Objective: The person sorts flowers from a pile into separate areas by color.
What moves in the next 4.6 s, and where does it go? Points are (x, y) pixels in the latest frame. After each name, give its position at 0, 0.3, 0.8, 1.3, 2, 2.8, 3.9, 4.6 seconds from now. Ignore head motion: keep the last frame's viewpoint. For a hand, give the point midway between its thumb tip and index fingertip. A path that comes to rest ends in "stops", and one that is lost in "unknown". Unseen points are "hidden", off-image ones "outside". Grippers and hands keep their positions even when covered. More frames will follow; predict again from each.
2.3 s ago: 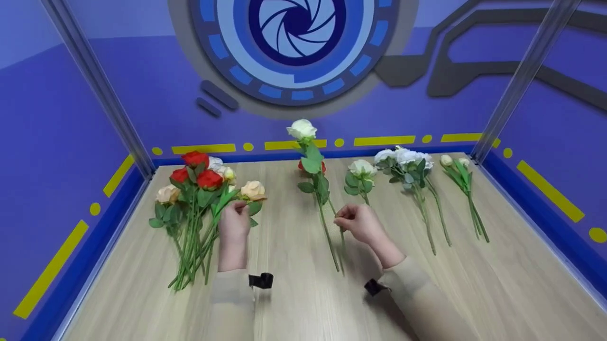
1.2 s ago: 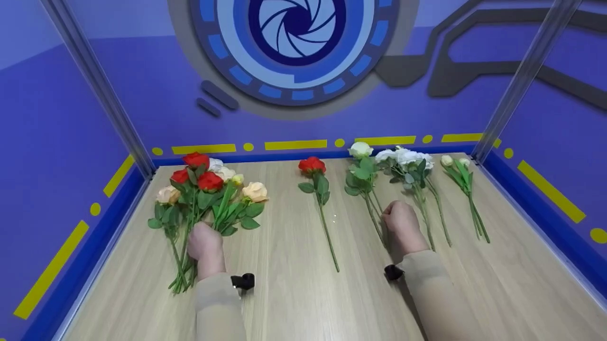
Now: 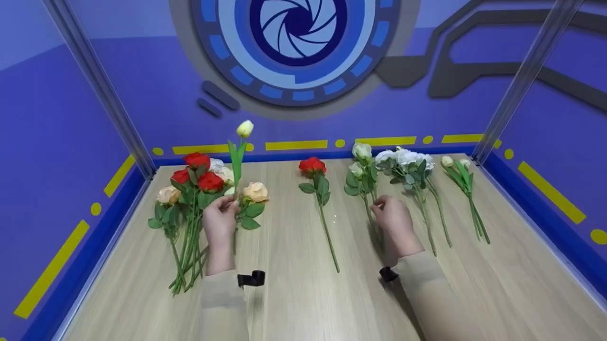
yellow tulip: (237, 172) (262, 174) (298, 182) (304, 185) (378, 157) (453, 176) (454, 192) (453, 192)
white tulip: (220, 220) (220, 220) (220, 220) (220, 220) (220, 220) (220, 220) (219, 215) (224, 206)
left hand: (241, 203) (270, 202) (309, 212) (306, 211) (226, 219) (220, 240) (218, 240) (229, 220)
right hand: (375, 208) (351, 215) (314, 237) (318, 234) (386, 198) (458, 209) (465, 228) (463, 206)

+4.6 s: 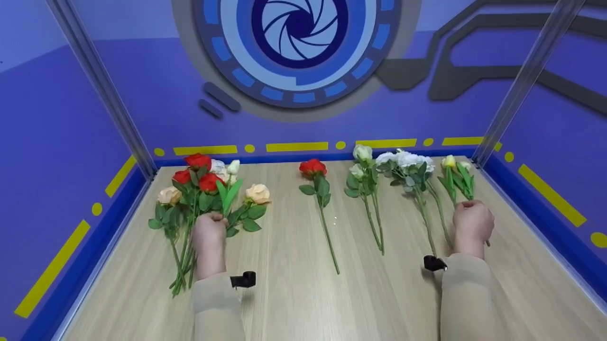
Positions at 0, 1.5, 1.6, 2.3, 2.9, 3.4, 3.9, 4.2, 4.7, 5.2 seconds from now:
white tulip: (225, 207) (296, 195) (298, 198) (310, 192) (357, 166) (420, 158) (459, 174) (467, 183) (468, 196) (466, 199)
peach rose: (239, 220) (239, 220) (239, 220) (239, 220) (239, 220) (239, 220) (239, 220) (234, 212) (226, 188) (227, 181)
left hand: (230, 221) (307, 212) (309, 212) (304, 211) (235, 224) (219, 237) (219, 240) (218, 236) (222, 216) (227, 208)
right hand: (463, 208) (312, 239) (312, 239) (323, 232) (366, 204) (421, 195) (455, 207) (465, 214) (471, 223) (470, 225)

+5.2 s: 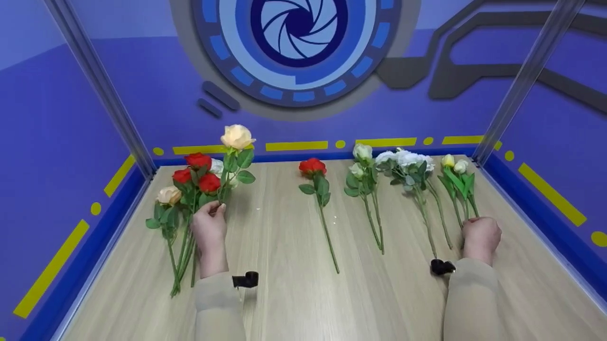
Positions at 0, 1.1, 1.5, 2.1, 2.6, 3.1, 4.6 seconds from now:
peach rose: (226, 180) (254, 183) (267, 184) (291, 193) (281, 195) (281, 209) (275, 212)
left hand: (226, 207) (263, 204) (276, 205) (299, 210) (284, 210) (201, 219) (212, 215)
right hand: (470, 225) (414, 194) (368, 203) (306, 241) (293, 245) (290, 248) (283, 252)

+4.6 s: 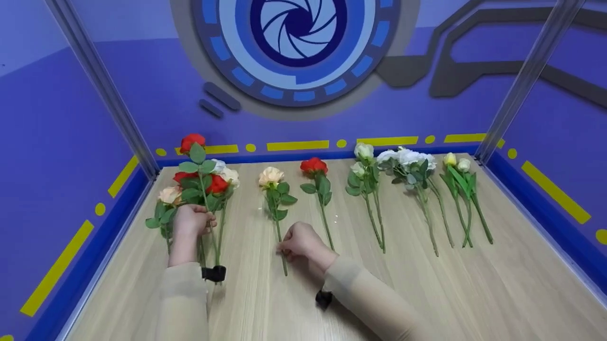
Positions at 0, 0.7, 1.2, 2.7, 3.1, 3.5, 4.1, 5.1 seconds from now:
red rose: (203, 189) (246, 186) (265, 186) (333, 195) stops
red rose: (211, 204) (211, 204) (211, 204) (211, 204) (207, 220) (212, 221) (215, 205) (278, 196)
left hand: (214, 215) (257, 208) (277, 209) (200, 236) (217, 238) (224, 239) (228, 221) (288, 212)
right hand: (284, 251) (270, 237) (282, 242) (342, 234) (343, 235) (344, 234) (345, 226) (292, 242)

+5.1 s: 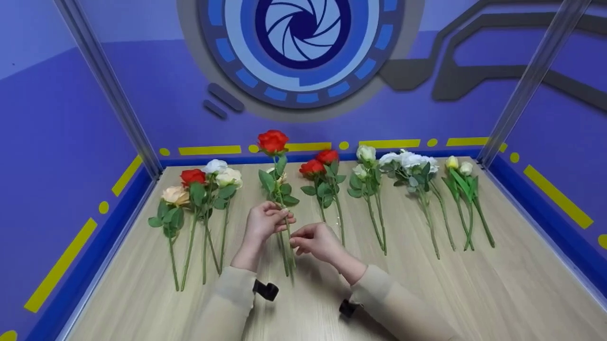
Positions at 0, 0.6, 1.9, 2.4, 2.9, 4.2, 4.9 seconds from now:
red rose: (282, 195) (294, 193) (333, 202) (335, 205) stops
red rose: (204, 215) (204, 215) (204, 215) (196, 210) (203, 203) (272, 191) (290, 194)
left hand: (290, 213) (293, 213) (202, 237) (202, 242) (209, 225) (281, 207) (289, 207)
right hand: (294, 243) (304, 242) (340, 244) (340, 246) (341, 246) (304, 241) (303, 242)

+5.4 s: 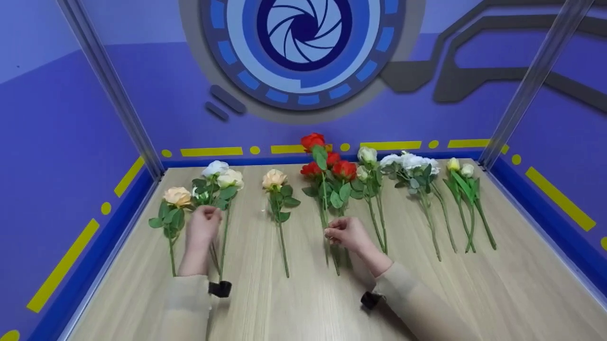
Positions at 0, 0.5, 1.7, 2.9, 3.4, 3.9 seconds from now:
red rose: (323, 191) (335, 198) stops
peach rose: (171, 234) (171, 234) hidden (252, 193) (279, 201) (286, 216)
left hand: (223, 214) (173, 239) unknown
right hand: (329, 234) (341, 241) (342, 241) (295, 240) (287, 251) (296, 262)

